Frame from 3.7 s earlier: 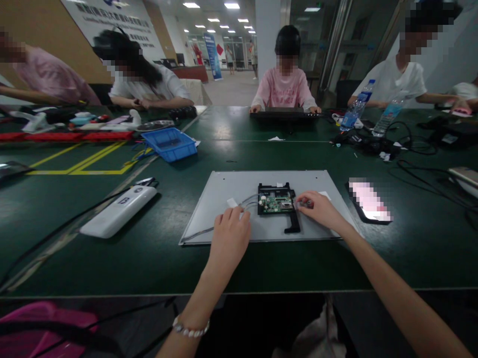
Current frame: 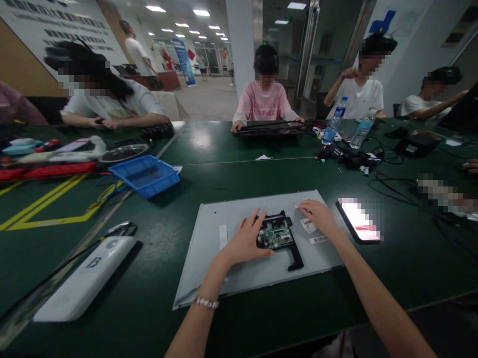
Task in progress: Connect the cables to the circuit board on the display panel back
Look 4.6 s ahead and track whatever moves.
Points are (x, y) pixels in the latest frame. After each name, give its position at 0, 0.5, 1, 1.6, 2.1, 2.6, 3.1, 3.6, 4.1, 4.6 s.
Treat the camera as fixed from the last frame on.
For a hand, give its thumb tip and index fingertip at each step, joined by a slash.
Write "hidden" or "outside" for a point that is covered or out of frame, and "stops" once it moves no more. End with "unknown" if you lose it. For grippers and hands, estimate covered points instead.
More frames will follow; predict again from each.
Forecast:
small white tape piece: (298, 207) hidden hidden (306, 210) (306, 210) (305, 210) (278, 211) stops
right hand: (303, 210)/(297, 209) (304, 211)/(298, 211) (309, 211)/(301, 208) (312, 222)/(304, 217) (317, 221)/(313, 219) (310, 215)/(304, 214) (280, 212)/(275, 212) (281, 217)/(276, 218) (292, 211)/(285, 209) (323, 221)/(317, 212)

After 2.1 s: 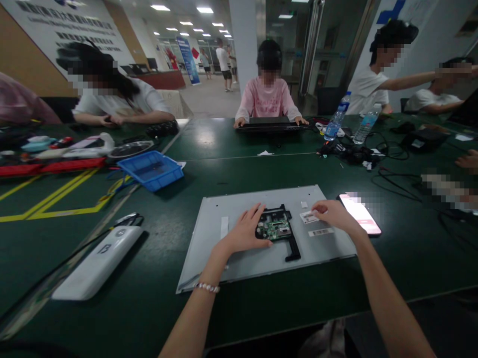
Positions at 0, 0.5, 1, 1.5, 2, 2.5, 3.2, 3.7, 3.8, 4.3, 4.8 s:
small white tape piece: hidden hidden (319, 214) (319, 214) (321, 212) (323, 210) (310, 216) (295, 225) stops
small white tape piece: (304, 204) (304, 204) (277, 205) stops
right hand: (315, 214)/(312, 213) (309, 209)/(303, 208) (278, 205)/(274, 205) (279, 210)/(275, 211) (290, 204)/(284, 203) (321, 214)/(316, 206) (310, 215)/(309, 213) (299, 226)/(295, 224) stops

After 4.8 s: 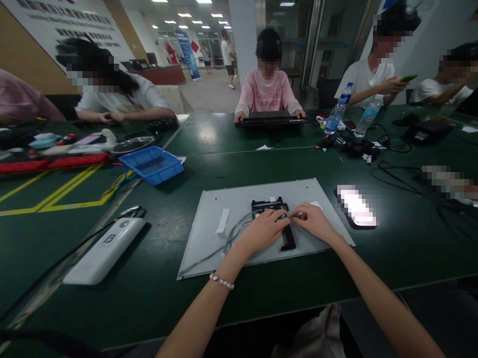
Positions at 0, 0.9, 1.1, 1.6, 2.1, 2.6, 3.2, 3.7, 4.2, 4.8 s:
long white tape strip: (223, 222) (223, 222) (222, 222) (225, 223) (232, 235) (230, 236) (228, 235) (227, 234) (232, 238) (226, 229)
small white tape piece: (289, 218) (291, 221) (291, 221) (291, 223) (291, 223) (291, 223) (291, 223) (291, 223) (290, 224) (300, 212)
left hand: (283, 229)/(290, 223) (224, 217)/(229, 205) (224, 217)/(228, 211) (219, 213)/(221, 212) (227, 232)/(227, 224) (234, 244)/(233, 231) (232, 246)/(236, 234) (233, 243)/(235, 230) (238, 244)/(236, 232) (223, 234)/(230, 227)
right hand: (295, 218)/(291, 218) (300, 213)/(295, 215) (299, 214)/(295, 216) (302, 211)/(298, 213) (298, 212)/(290, 210) (247, 250)/(238, 248) (245, 249)/(242, 250) (245, 260)/(235, 249) (290, 240)/(280, 233) (307, 217)/(299, 212)

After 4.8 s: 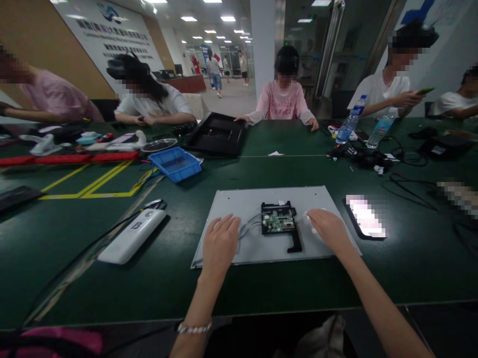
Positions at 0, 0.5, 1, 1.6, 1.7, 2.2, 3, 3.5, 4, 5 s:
long white tape strip: (240, 223) (237, 216) (233, 214) stops
small white tape piece: (308, 216) (313, 213) (323, 212) stops
small white tape piece: (282, 203) (282, 203) (282, 203) (309, 200) (309, 200) (309, 200) (308, 199) (308, 199) (307, 200) (280, 202)
left hand: (236, 228)/(243, 223) (241, 231)/(243, 224) (256, 246)/(260, 229) (250, 239)/(250, 220) (249, 239)/(248, 219) (247, 231)/(243, 212) (273, 235)/(270, 198) unknown
right hand: (315, 221)/(307, 216) (318, 215)/(308, 208) (278, 206)/(277, 198) (321, 206)/(310, 199) (324, 205)/(313, 199) (320, 204)/(311, 200) (318, 206)/(315, 201) (322, 211)/(318, 209) (310, 202)/(308, 203) (284, 206)/(281, 208)

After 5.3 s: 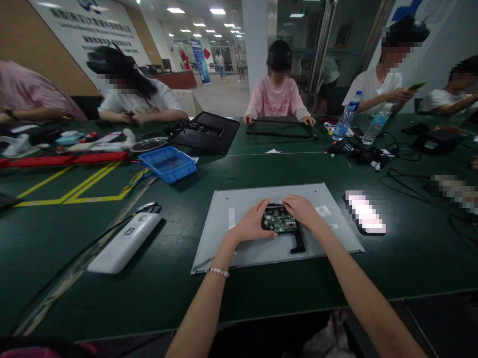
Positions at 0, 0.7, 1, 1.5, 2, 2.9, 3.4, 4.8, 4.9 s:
long white tape strip: (232, 217) (232, 217) (232, 217) (232, 217) (232, 217) (232, 217) (232, 217) (246, 231) (247, 233)
small white tape piece: (325, 209) (323, 209) (320, 211) (301, 219) (300, 219) (298, 220) (300, 221) stops
left hand: (275, 236)/(270, 198) (275, 237)/(270, 198) (276, 236)/(270, 198) (281, 233)/(280, 200) (294, 228)/(301, 217) (294, 231)/(300, 222) (276, 211)/(280, 201) (240, 219)/(242, 218) (240, 221)/(243, 221)
right hand: (285, 205)/(281, 205) (321, 212)/(317, 206) (325, 210)/(320, 208) (307, 218)/(304, 216) (305, 219)/(301, 217) (303, 220)/(300, 221) (307, 217)/(303, 217) (291, 223)/(281, 213) (274, 241)/(263, 224)

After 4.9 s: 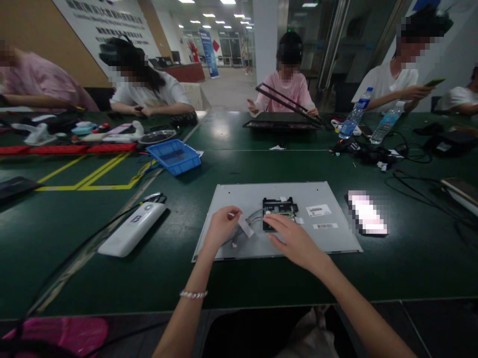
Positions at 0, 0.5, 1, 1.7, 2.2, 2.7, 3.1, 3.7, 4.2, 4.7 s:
long white tape strip: (246, 227) (242, 219) (245, 226) (243, 217) (234, 209) stops
small white tape piece: (300, 220) (300, 220) (300, 220) (301, 219) (315, 210) (326, 210) hidden hidden hidden hidden
small white tape piece: (284, 199) (284, 199) (284, 199) (284, 199) (284, 199) (286, 199) (301, 195) stops
left hand: (240, 215)/(243, 215) (244, 231)/(249, 226) (245, 232)/(247, 220) (244, 230)/(248, 229) (233, 222)/(239, 218) (237, 220)/(241, 214) (238, 220)/(242, 212) (276, 216)/(274, 185) (271, 226)/(272, 191) (271, 226)/(270, 192)
right hand: (271, 237)/(261, 220) (248, 267)/(243, 240) (258, 281)/(251, 254) (309, 218)/(302, 216) (320, 211)/(310, 201) (287, 199)/(283, 201) (308, 198)/(302, 198) (311, 200)/(304, 195) (308, 199)/(301, 194) (306, 198)/(304, 193)

